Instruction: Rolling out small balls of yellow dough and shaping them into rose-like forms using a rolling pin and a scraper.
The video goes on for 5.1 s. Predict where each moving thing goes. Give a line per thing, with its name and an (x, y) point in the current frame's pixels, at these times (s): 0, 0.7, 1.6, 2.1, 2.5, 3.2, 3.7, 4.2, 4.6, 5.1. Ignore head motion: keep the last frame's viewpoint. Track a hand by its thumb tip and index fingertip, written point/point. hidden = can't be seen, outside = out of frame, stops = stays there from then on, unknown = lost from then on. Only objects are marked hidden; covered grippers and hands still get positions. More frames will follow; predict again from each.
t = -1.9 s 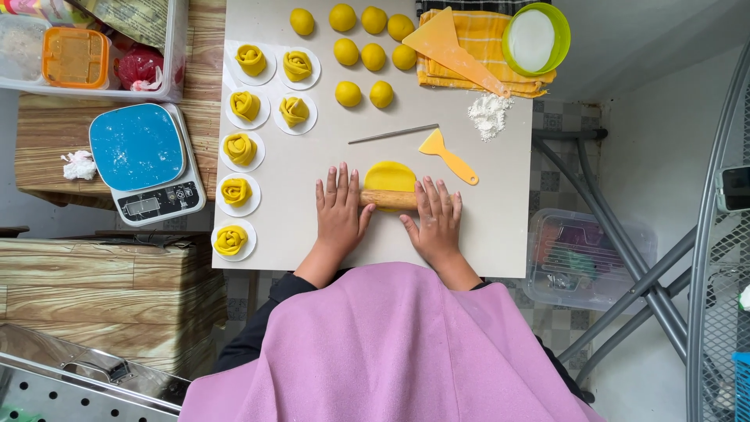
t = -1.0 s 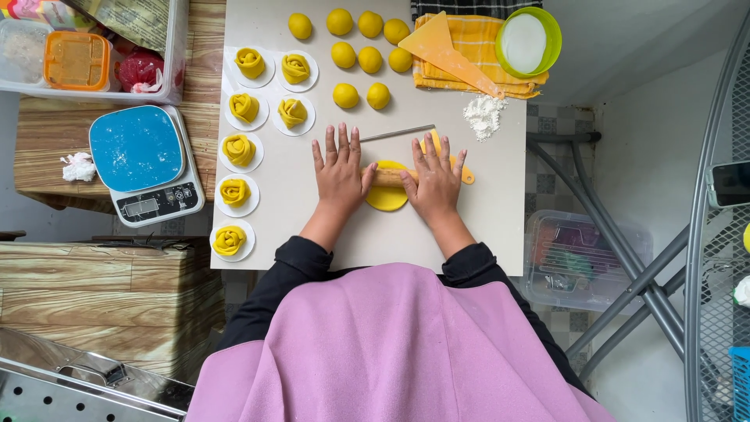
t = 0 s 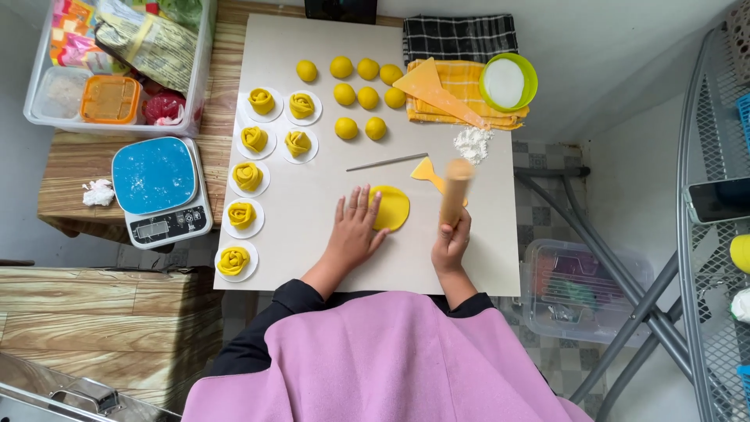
wooden rolling pin: (454, 199) (473, 189) (469, 189) (450, 184) (449, 186) (452, 184) (453, 184) (405, 180) (380, 200) (377, 202)
left hand: (391, 231)/(379, 193) (413, 241)/(397, 195) (417, 234)/(397, 193) (412, 227)/(391, 187) (400, 211)/(391, 186) (391, 207)/(394, 203) (358, 201)/(351, 179) (345, 198)/(327, 173) (351, 167)/(336, 141) (353, 176)/(336, 155)
right hand: (448, 230)/(455, 207) (466, 216)/(458, 205) (462, 213)/(455, 203) (436, 214)/(452, 194) (434, 215)/(450, 194) (437, 213)/(454, 193) (438, 214)/(454, 194) (416, 217)/(430, 191) (398, 218)/(395, 196) (385, 216)/(403, 187)

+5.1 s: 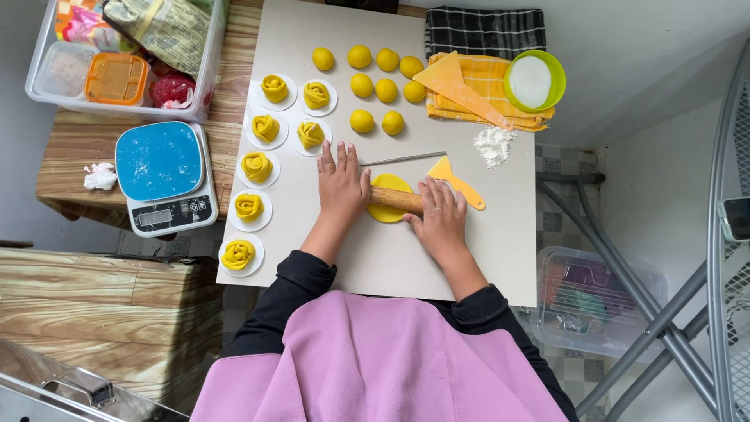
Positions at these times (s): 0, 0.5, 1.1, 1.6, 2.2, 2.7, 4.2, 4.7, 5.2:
wooden rolling pin: (393, 199) (393, 213) (392, 186) (390, 194) (392, 211) (391, 178) (415, 170) (438, 159) (438, 161)
left hand: (369, 171)/(352, 148) (368, 206)/(347, 179) (376, 157)/(347, 126) (368, 171)/(345, 144) (370, 206)/(345, 173) (378, 142)/(346, 107) (375, 181)/(356, 148) (390, 187)/(391, 170) (393, 191)/(396, 187)
right hand: (401, 214)/(421, 185) (401, 241)/(419, 204) (406, 169)/(419, 149) (406, 186)/(418, 165) (400, 223)/(420, 188) (400, 154)/(421, 124) (431, 192)/(451, 178) (446, 189)/(466, 177) (446, 190)/(467, 176)

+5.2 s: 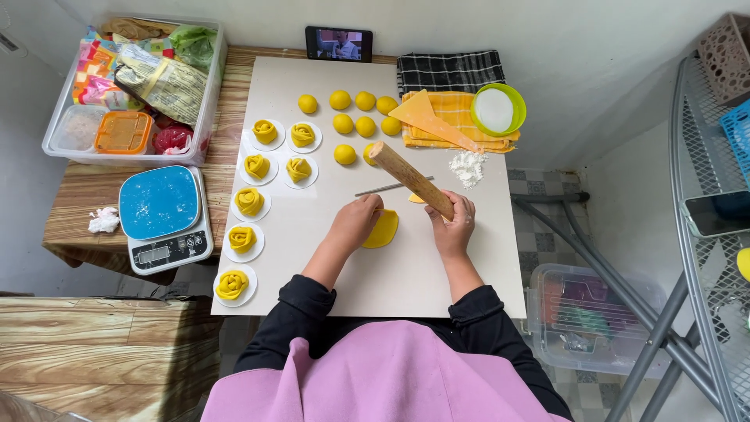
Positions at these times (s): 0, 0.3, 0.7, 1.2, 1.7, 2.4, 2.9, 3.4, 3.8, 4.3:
wooden rolling pin: (414, 182) (420, 176) (420, 176) (420, 177) (379, 226) (375, 251) (369, 228) (368, 219) (369, 252) (371, 231)
left hand: (376, 213)/(379, 210) (382, 221)/(380, 214) (365, 249)/(342, 222) (367, 249)/(350, 220) (342, 214)/(313, 184) (347, 252)/(327, 224) (350, 207)/(327, 179) (350, 190)/(323, 164) (353, 260)/(331, 229) (360, 222)/(333, 186)
right hand: (424, 207)/(442, 193) (429, 203)/(446, 192) (429, 202)/(446, 192) (429, 202)/(446, 193) (387, 236)/(394, 215) (389, 275)/(400, 243) (381, 220)/(394, 197) (381, 201)/(393, 180) (385, 279)/(397, 241) (378, 230)/(394, 201)

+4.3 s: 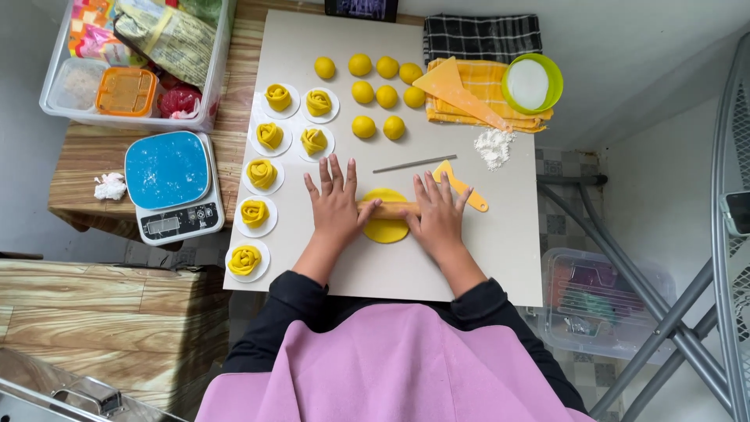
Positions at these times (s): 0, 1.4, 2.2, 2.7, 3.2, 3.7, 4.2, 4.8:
wooden rolling pin: (390, 211) (390, 230) (385, 195) (390, 236) (386, 204) (385, 198) (386, 238) (386, 205)
left hand: (379, 201)/(352, 161) (378, 244)/(351, 206) (380, 173)/(350, 138) (374, 254)/(354, 218) (378, 189)/(350, 156) (380, 178)/(349, 145) (378, 260)/(357, 222) (379, 193)/(351, 158)
right hand: (398, 210)/(415, 180) (402, 250)/(413, 217) (389, 171)/(407, 145) (400, 262)/(417, 224) (390, 193)/(410, 161) (386, 183)/(409, 151) (396, 276)/(410, 232) (389, 197)/(406, 164)

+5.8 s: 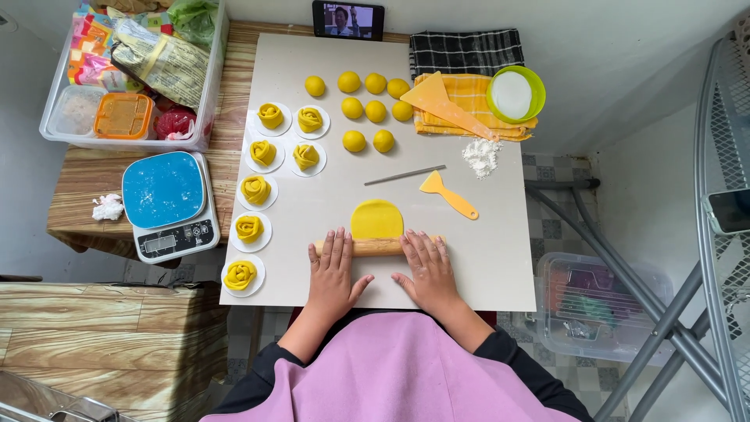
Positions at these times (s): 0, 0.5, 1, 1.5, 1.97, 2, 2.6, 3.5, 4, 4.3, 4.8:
wooden rolling pin: (379, 247) (403, 197) (436, 152) (452, 150) (456, 146) (457, 146) (435, 151) (371, 222) (377, 243) (371, 235) (364, 205)
flattened yellow dough disc: (376, 224) (376, 224) (378, 227) (378, 227) (385, 244) (389, 244) (368, 223) stops
left hand: (374, 276)/(350, 236) (347, 234)/(324, 205) (375, 211)/(374, 194) (379, 209)/(379, 202) (381, 230)/(382, 224) (381, 228)/(381, 221) (367, 251)/(345, 217) (348, 210)/(331, 190) (352, 255)/(337, 224) (355, 242)/(335, 211) (351, 177)/(329, 152)
right hand: (392, 277)/(401, 238) (418, 220)/(431, 202) (439, 186)/(450, 170) (447, 185)/(459, 170) (450, 184)/(461, 170) (450, 184)/(461, 170) (439, 187)/(449, 170) (386, 239)/(388, 211) (393, 274)/(398, 240) (384, 260)/(395, 222) (379, 181)/(384, 159)

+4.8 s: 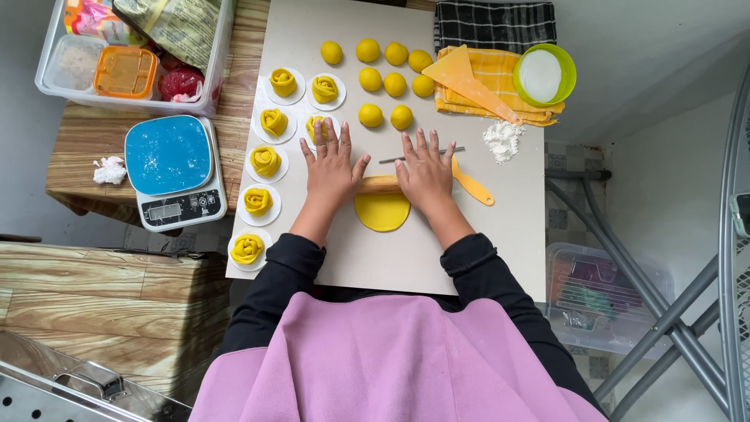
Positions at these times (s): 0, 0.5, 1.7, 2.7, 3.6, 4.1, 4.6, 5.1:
wooden rolling pin: (380, 184) (383, 186) (386, 186) (478, 53) (487, 66) stops
thin metal stick: (421, 155) (421, 155) (421, 155) (421, 155) (436, 149) stops
left hand: (369, 154)/(346, 126) (372, 156)/(346, 127) (382, 168)/(354, 130) (374, 168)/(376, 157) (380, 182)/(379, 180) (382, 187)/(382, 188) (369, 176)/(374, 177) (387, 195)/(390, 194)
right hand: (397, 160)/(403, 136) (399, 163)/(404, 139) (388, 174)/(405, 144) (486, 97)/(498, 70) (417, 161)/(416, 158) (391, 207)/(392, 190) (391, 219)/(393, 220) (397, 210)/(402, 195)

